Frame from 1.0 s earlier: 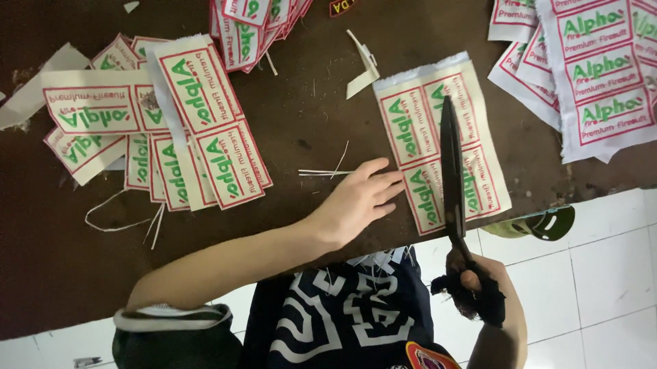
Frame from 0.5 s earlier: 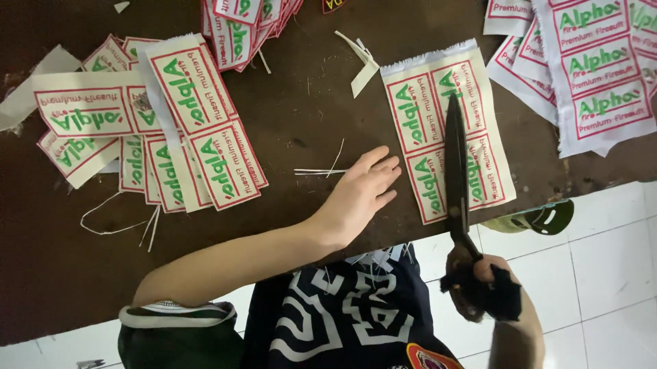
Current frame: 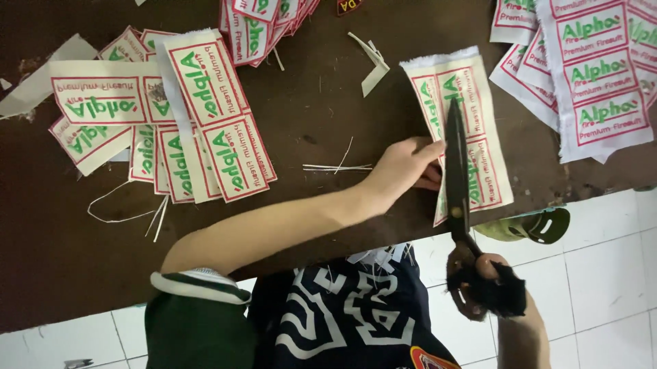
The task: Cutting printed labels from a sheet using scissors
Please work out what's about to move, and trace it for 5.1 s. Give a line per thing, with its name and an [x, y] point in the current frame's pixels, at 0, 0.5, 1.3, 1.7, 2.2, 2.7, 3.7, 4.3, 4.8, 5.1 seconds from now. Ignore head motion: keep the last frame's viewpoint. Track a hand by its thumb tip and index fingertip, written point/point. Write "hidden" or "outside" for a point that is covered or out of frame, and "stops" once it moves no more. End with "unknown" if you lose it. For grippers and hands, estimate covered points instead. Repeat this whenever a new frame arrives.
black tailor scissors: [459, 220] [436, 231] [421, 236] [423, 237] [420, 229] [419, 221] [419, 218] [418, 217] stops
cream sheet of four Alpha labels: [460, 138] [399, 76] [381, 50] [368, 55] [386, 83] [389, 88] [389, 89] [388, 88] [396, 107] [394, 107]
left hand: [445, 148]/[451, 150] [384, 84]/[392, 78] [360, 62]/[357, 67] [346, 61]/[350, 79] [365, 91]/[372, 77] [367, 96]/[376, 74] [368, 98]/[377, 78] [382, 109]/[385, 104] [391, 126]/[396, 102] [389, 124]/[395, 102]
right hand: [492, 271]/[490, 285] [456, 297]/[426, 287] [451, 303]/[411, 289] [454, 305]/[411, 288] [446, 298]/[411, 285] [443, 287]/[420, 281] [432, 281]/[425, 280] [428, 285]/[425, 281] [429, 280]/[421, 275] [418, 275]/[424, 277]

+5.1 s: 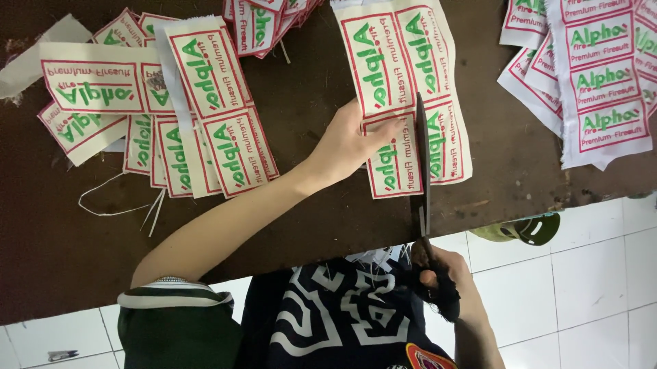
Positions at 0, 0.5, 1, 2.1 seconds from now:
cream sheet of four Alpha labels: [413, 107] [417, 116] [418, 130] [422, 151]
left hand: [401, 124]/[408, 100] [411, 125]/[416, 119] [414, 141]/[421, 120] [419, 153]/[425, 134]

